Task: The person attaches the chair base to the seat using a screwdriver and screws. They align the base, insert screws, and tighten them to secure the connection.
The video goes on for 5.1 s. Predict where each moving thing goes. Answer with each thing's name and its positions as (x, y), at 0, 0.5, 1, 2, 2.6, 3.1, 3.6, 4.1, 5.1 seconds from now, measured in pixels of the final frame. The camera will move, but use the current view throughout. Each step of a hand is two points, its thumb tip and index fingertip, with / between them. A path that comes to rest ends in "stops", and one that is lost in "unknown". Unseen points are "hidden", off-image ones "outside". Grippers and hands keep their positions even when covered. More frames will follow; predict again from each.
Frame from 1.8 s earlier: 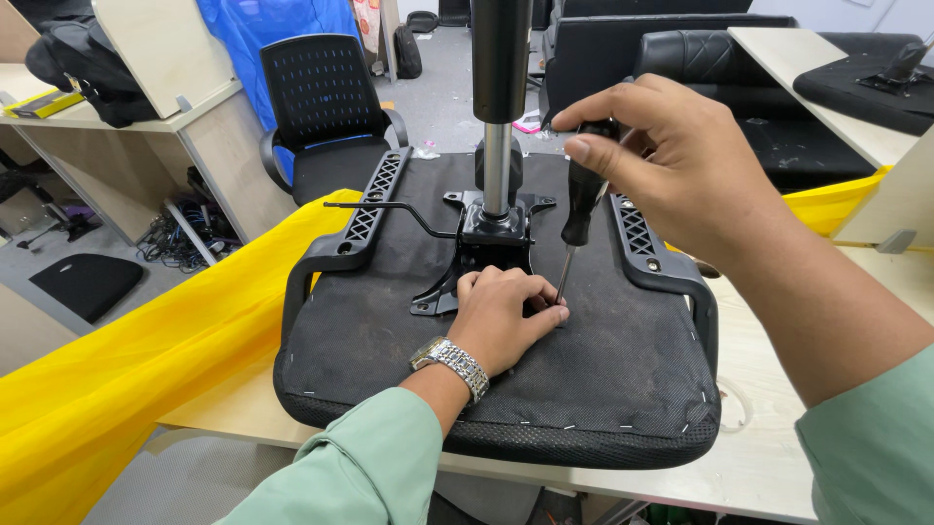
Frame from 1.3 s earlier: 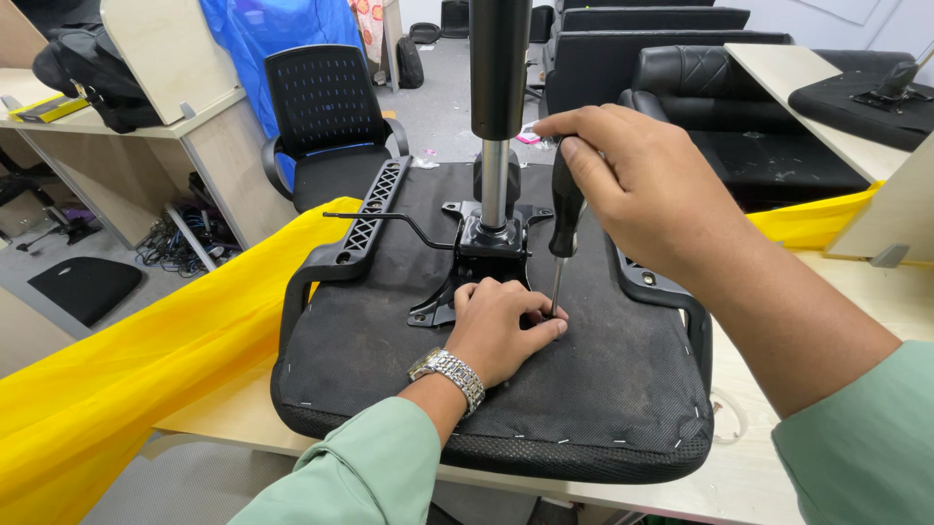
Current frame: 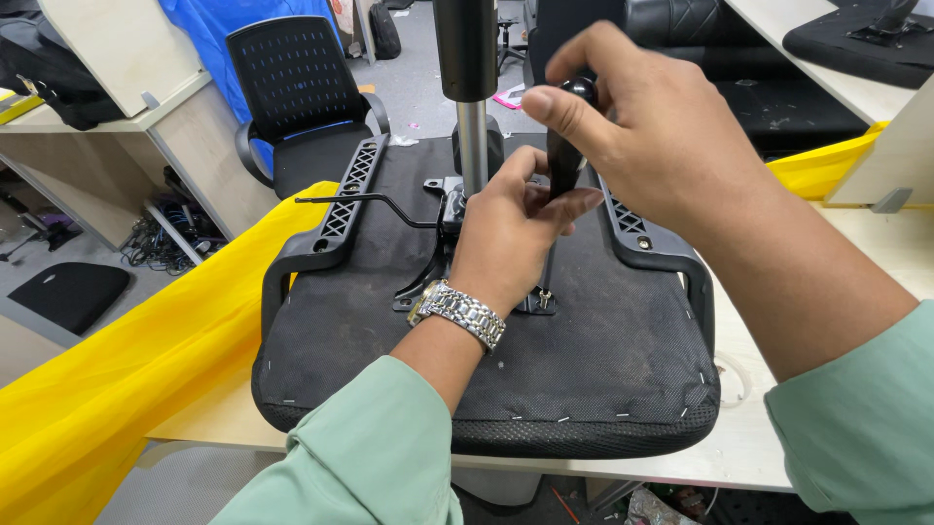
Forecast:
black-handled screwdriver: (562, 182) (563, 180) (552, 189) (557, 177) (547, 180) (543, 189) (556, 194) (554, 191) (547, 184)
left hand: (600, 197)/(565, 187) (591, 192)/(565, 181) (574, 198)/(553, 189) (566, 196)/(558, 198) (564, 186)/(558, 188) (558, 203)/(545, 194) (572, 216)/(560, 202) (565, 216)/(548, 192) (563, 206)/(549, 207)
right hand: (538, 105)/(563, 83) (543, 100)/(567, 88) (538, 117)/(561, 99) (555, 87)/(559, 83) (551, 117)/(534, 76) (545, 136)/(524, 99) (548, 144)/(548, 89) (559, 128)/(567, 93) (562, 120)/(563, 87)

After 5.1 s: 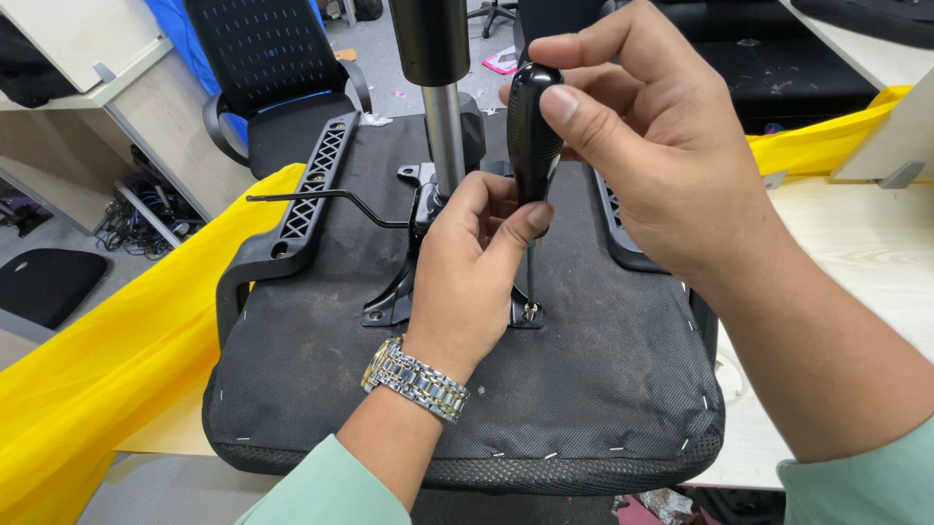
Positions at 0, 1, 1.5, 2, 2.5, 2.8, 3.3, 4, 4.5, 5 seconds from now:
left hand: (552, 205)/(536, 204) (550, 221)/(531, 193) (547, 194)/(558, 180) (542, 202)/(527, 191) (554, 204)/(531, 195) (538, 204)/(536, 189) (560, 202)/(539, 185) (563, 207)/(538, 193) (540, 208)/(538, 193) (543, 212)/(507, 190)
right hand: (547, 106)/(548, 64) (521, 143)/(529, 84) (538, 111)/(529, 40) (537, 117)/(509, 65) (521, 134)/(535, 71) (542, 124)/(538, 65) (522, 148)/(540, 91) (509, 145)/(520, 70) (540, 125)/(532, 115) (516, 157)/(529, 61)

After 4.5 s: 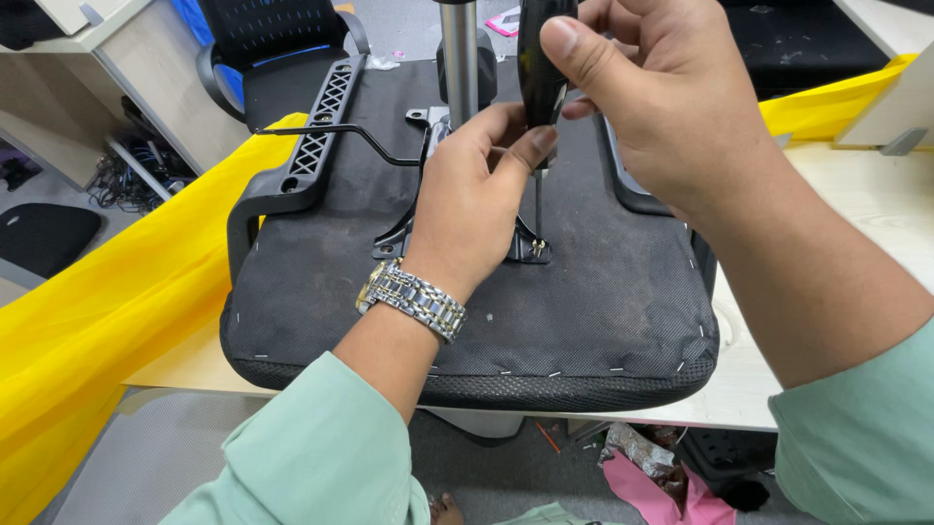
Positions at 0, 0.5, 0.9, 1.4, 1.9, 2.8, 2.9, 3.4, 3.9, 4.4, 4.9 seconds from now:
black-handled screwdriver: (541, 108) (535, 112) (545, 108) (565, 123) (546, 110) (547, 108) (550, 107) (554, 105) (549, 107) (545, 96) (548, 100)
left hand: (551, 134)/(547, 123) (553, 137)/(517, 119) (567, 143)/(541, 125) (573, 150)/(571, 137) (559, 141)/(556, 145) (566, 129)/(553, 133) (573, 124)/(556, 113) (562, 129)/(553, 120) (557, 140)/(552, 133) (553, 135)/(533, 126) (554, 147)/(548, 132)
right hand: (557, 36)/(549, 29) (534, 68)/outside (542, 79)/(532, 29) (565, 81)/(558, 62) (556, 79)/(537, 69) (534, 70)/(535, 45) (533, 70)/(532, 55) (559, 68)/(558, 2) (575, 55)/(540, 35) (539, 100)/(548, 63) (542, 94)/(553, 49)

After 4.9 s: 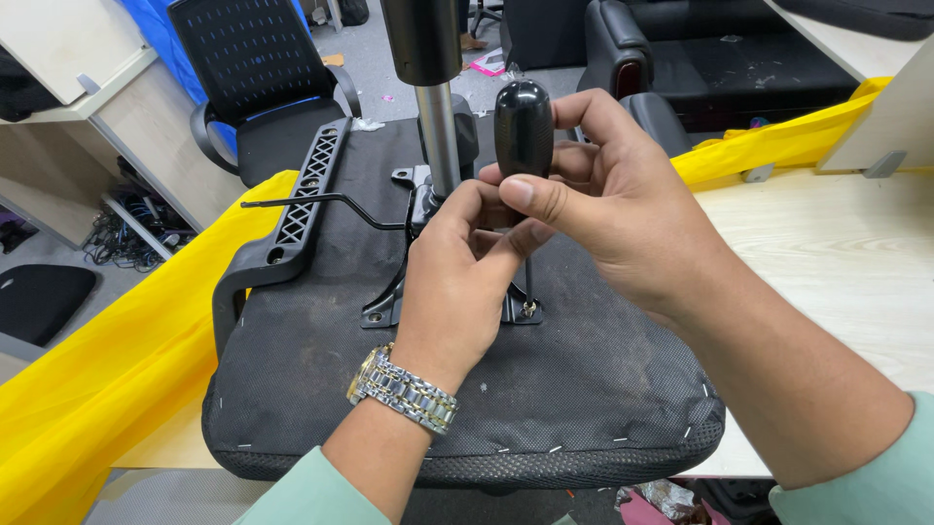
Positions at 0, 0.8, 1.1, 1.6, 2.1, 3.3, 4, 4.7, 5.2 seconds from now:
black-handled screwdriver: (525, 181) (534, 209) (532, 208) (542, 191) (536, 186) (536, 182) (527, 186) (539, 191) (533, 191)
left hand: (536, 224)/(530, 207) (546, 239)/(540, 234) (551, 240)/(545, 227) (560, 221)/(541, 198) (539, 211)/(547, 201) (547, 228)/(527, 211) (546, 218)/(539, 207) (546, 224)/(547, 202) (559, 217)/(543, 197)
right hand: (518, 182)/(526, 135) (522, 192)/(517, 133) (515, 190)/(521, 144) (530, 160)/(543, 104) (540, 166)/(523, 134) (513, 188)/(522, 124) (545, 154)/(528, 71) (561, 153)/(522, 109) (533, 173)/(520, 134)

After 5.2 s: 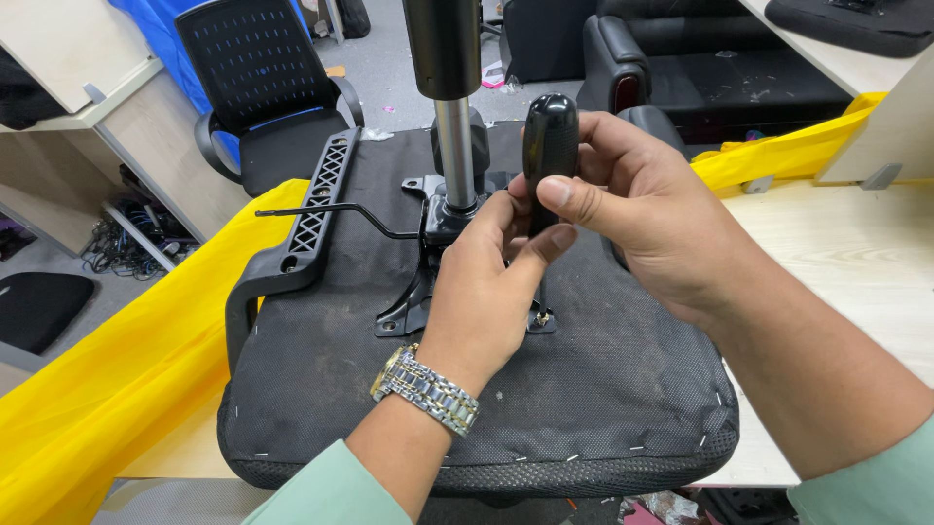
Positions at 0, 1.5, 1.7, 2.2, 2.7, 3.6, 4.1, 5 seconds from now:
left hand: (571, 229)/(554, 210) (565, 215)/(566, 214) (574, 223)/(566, 216) (544, 205)/(553, 208) (552, 212)/(545, 212) (568, 216)/(570, 210) (567, 226)/(567, 221) (556, 218)/(556, 215)
right hand: (548, 186)/(534, 148) (582, 140)/(547, 119) (561, 161)/(544, 128) (557, 189)/(536, 129) (569, 163)/(554, 108) (564, 147)/(533, 109) (548, 162)/(539, 121) (555, 158)/(538, 121)

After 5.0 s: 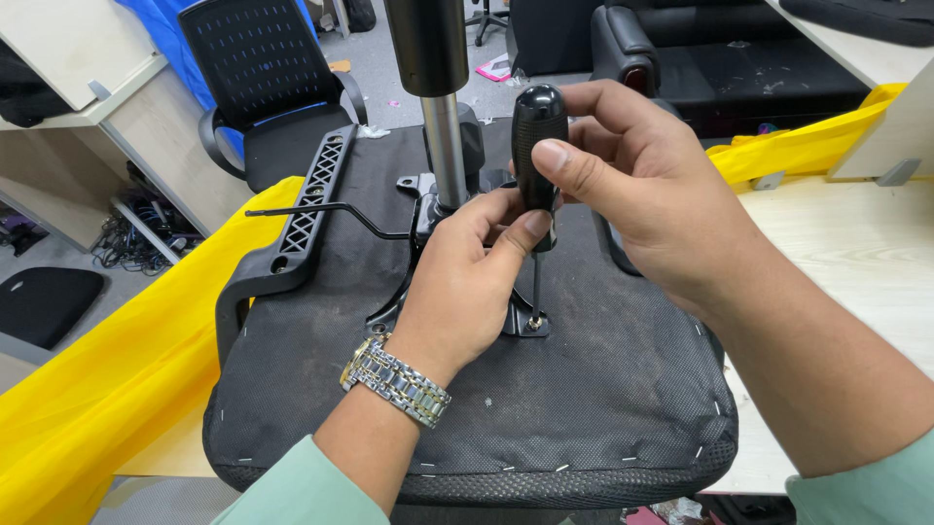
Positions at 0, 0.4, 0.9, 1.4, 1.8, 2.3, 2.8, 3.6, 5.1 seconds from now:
left hand: (546, 215)/(548, 212) (554, 214)/(548, 213) (560, 217)/(549, 204) (565, 215)/(554, 214) (568, 218)/(559, 217) (569, 226)/(546, 220) (541, 210)/(527, 169) (553, 217)/(526, 182) (540, 221)/(551, 212)
right hand: (543, 154)/(528, 115) (539, 161)/(531, 118) (527, 167)/(537, 115) (533, 148)/(529, 114) (561, 114)/(524, 74) (527, 141)/(513, 121) (537, 142)/(541, 97) (534, 143)/(542, 124) (551, 151)/(522, 125)

